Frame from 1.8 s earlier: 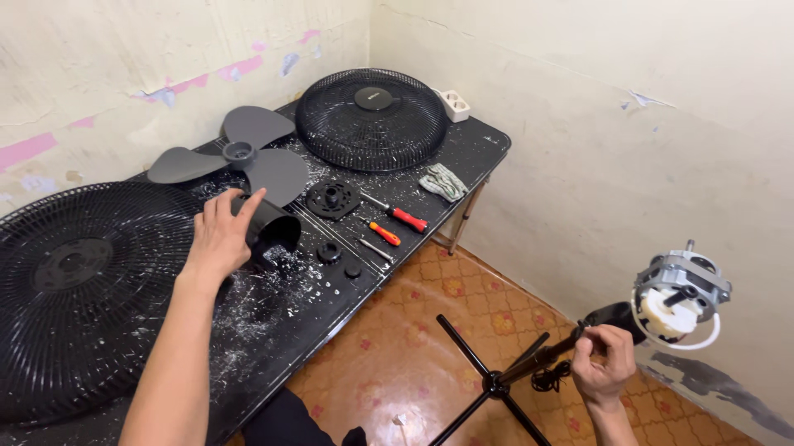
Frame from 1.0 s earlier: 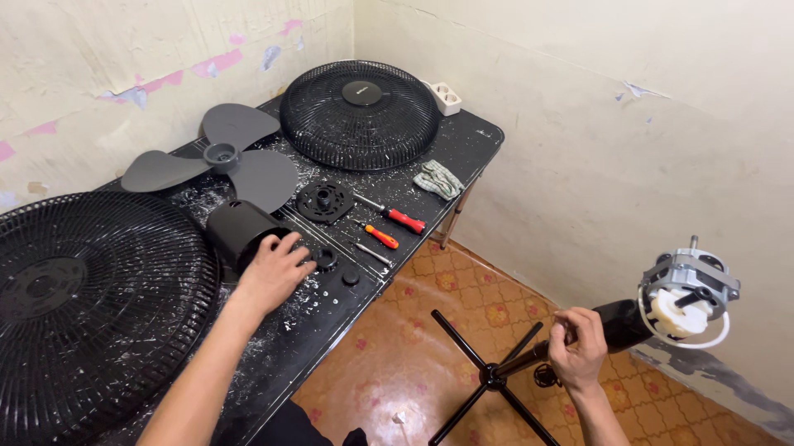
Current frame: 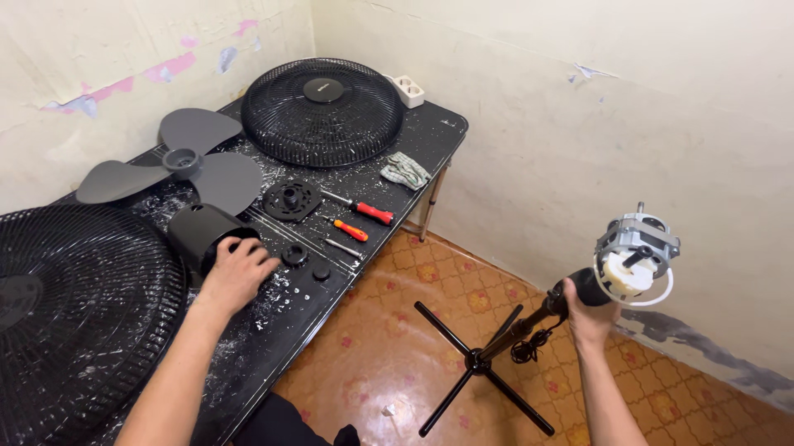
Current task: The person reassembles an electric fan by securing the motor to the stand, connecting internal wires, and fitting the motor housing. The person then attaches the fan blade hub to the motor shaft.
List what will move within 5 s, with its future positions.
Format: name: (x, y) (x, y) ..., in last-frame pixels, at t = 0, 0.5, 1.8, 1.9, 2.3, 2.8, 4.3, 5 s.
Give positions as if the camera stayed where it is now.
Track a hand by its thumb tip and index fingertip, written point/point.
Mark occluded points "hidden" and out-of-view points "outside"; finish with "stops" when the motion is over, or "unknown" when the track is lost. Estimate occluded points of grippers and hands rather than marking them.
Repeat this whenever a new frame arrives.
small black wired capacitor: hidden hidden hidden hidden hidden hidden (638, 283) (622, 279)
left hand: (254, 271)/(273, 260) (270, 283)/(265, 271) (495, 258)/(499, 256) (541, 270)/(543, 269) (637, 316)/(639, 304) (628, 291)/(628, 284) (634, 301)/(639, 289) (602, 295)/(604, 289)
right hand: (565, 282)/(590, 279) (584, 265)/(626, 260) (655, 293)/(665, 291) (644, 285)/(655, 282) (640, 297)/(633, 283) (642, 297)/(632, 284) (638, 296)/(625, 277) (616, 292)/(629, 272)

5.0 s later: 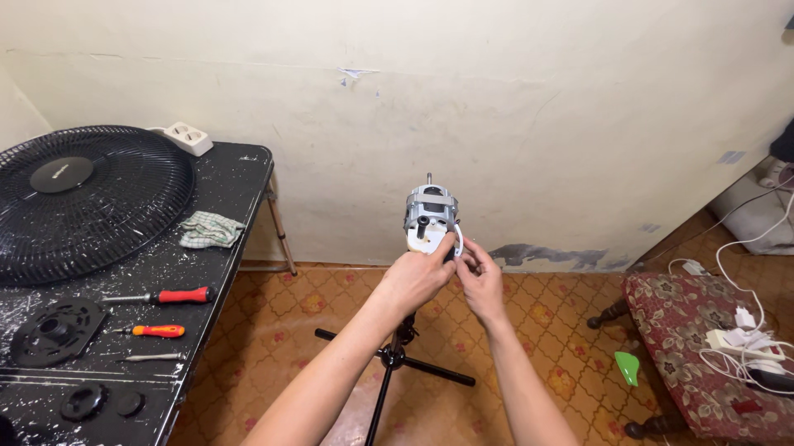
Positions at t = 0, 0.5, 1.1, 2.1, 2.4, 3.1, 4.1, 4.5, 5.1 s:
small black wired capacitor: (452, 247) hidden hidden (448, 252) (429, 227) (434, 238) (457, 244) (450, 259) (446, 254)
left hand: (439, 272)/(439, 265) (432, 275)/(437, 270) (433, 279)/(440, 269) (429, 271)/(435, 261) (418, 265)/(423, 253) (430, 257)/(418, 245) (447, 280)/(440, 272) (452, 290)/(441, 278) (444, 276)/(440, 268)
right hand: (455, 259)/(458, 236) (463, 254)/(463, 244) (466, 256)/(465, 250) (481, 255)/(481, 248) (455, 241)/(452, 236) (453, 240)/(448, 236) (449, 259)/(462, 226) (462, 272)/(446, 245) (457, 271)/(457, 241)

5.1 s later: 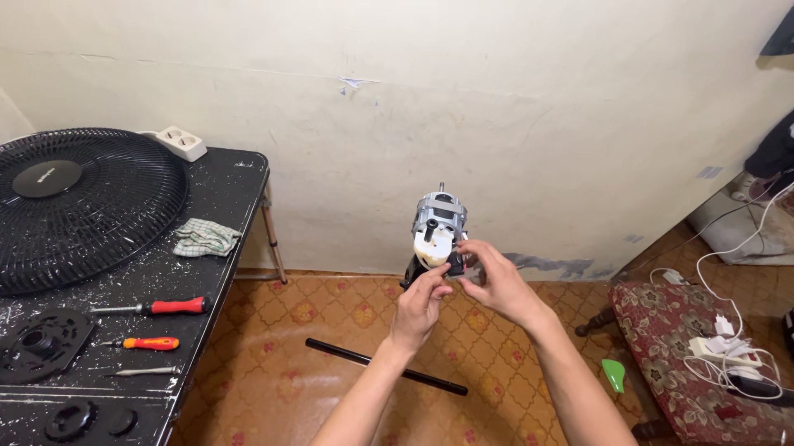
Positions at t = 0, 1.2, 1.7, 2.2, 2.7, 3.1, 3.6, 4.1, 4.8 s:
small red and orange screwdriver: (148, 343) (148, 343) (148, 343) (171, 341) (232, 310) (467, 300) (486, 289) (484, 284) (470, 284)
small black wired capacitor: (455, 264) (440, 290) (440, 290) (440, 290) (440, 290) (440, 290) (451, 272) (460, 253) (457, 257)
left hand: (449, 285)/(444, 278) (333, 281)/(337, 282) (91, 367)/(103, 360) (74, 387)/(74, 373) (147, 349)/(144, 341) (314, 292)/(314, 288) (420, 281)/(422, 272) (436, 262)/(437, 253) (435, 251)/(436, 245)
right hand: (461, 280)/(461, 250) (352, 305)/(348, 287) (223, 337)/(215, 330) (190, 346)/(187, 331) (240, 319)/(238, 308) (441, 297)/(451, 290) (460, 278)/(464, 280) (461, 263)/(470, 264) (446, 269)/(460, 252)

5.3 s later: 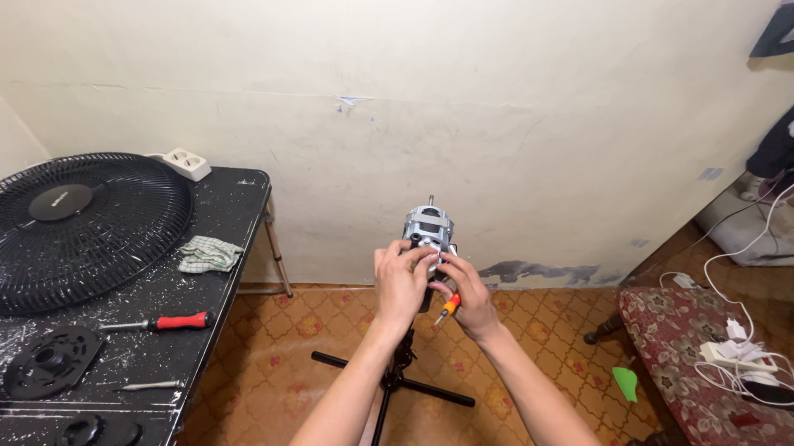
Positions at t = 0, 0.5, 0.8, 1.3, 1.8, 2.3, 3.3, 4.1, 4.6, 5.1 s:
small red and orange screwdriver: (452, 305) (449, 308) (452, 307) (457, 298) (451, 300) (444, 296) (455, 295) (447, 306) (456, 309) (483, 281)
left hand: (431, 257)/(433, 251) (432, 258)/(433, 251) (434, 259)/(434, 252) (427, 268)/(435, 254) (432, 278)/(431, 255) (432, 261)/(435, 248) (441, 277)/(440, 254) (441, 279)/(440, 256) (441, 267)/(441, 258) (438, 269)/(438, 257)
right hand: (435, 286)/(440, 266) (451, 280)/(441, 269) (453, 282)/(442, 269) (450, 275)/(445, 253) (448, 280)/(443, 260) (453, 274)/(446, 255) (455, 277)/(456, 255) (456, 277)/(449, 261) (459, 291)/(452, 262) (458, 266)/(459, 263)

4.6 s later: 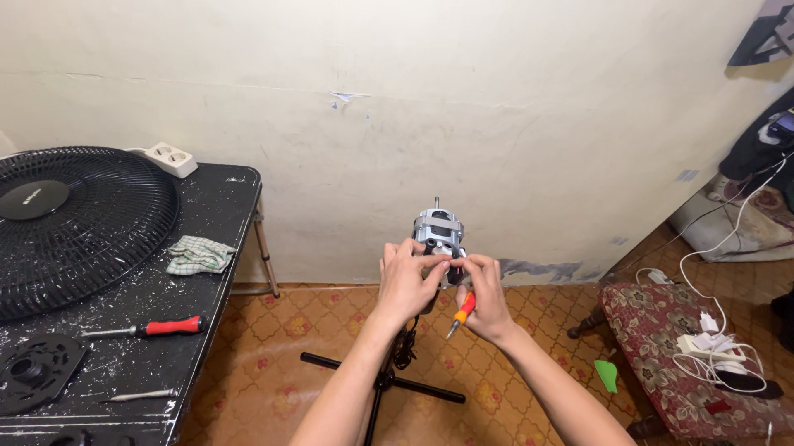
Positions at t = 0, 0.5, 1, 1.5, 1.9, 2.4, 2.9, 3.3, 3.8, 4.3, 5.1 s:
small red and orange screwdriver: (465, 308) (491, 280) (499, 254) (480, 253) (476, 251) (453, 249) (480, 239) (488, 236) (475, 264) stops
right hand: (463, 290)/(458, 262) (463, 265)/(463, 262) (494, 260)/(489, 255) (478, 262)/(471, 247) (482, 260)/(468, 244) (474, 248)/(451, 245) (478, 251)/(468, 241) (479, 247)/(479, 240) (464, 265)/(454, 270) (453, 264)/(453, 265) (454, 269)/(453, 268)

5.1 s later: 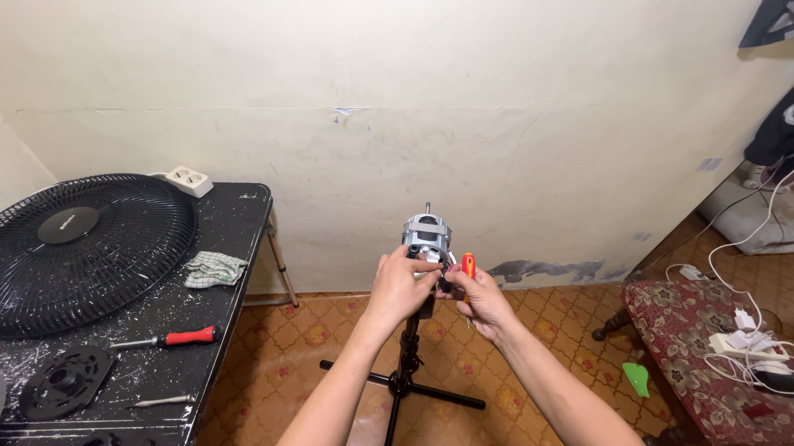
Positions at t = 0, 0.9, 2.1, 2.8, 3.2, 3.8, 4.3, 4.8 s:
small red and orange screwdriver: (469, 270) (467, 270) (464, 273) (499, 266) (494, 228) (481, 229) (474, 227) (467, 229)
left hand: (436, 274)/(438, 266) (428, 283)/(432, 271) (451, 303)/(437, 281) (451, 292)/(441, 285) (451, 290)/(442, 282) (449, 287)/(439, 280) stops
right hand: (450, 273)/(450, 273) (446, 275)/(450, 276) (454, 280)/(449, 268) (496, 247)/(481, 248) (511, 207)/(504, 212) (488, 212)/(488, 215) (481, 213)/(480, 209) (472, 222)/(472, 212)

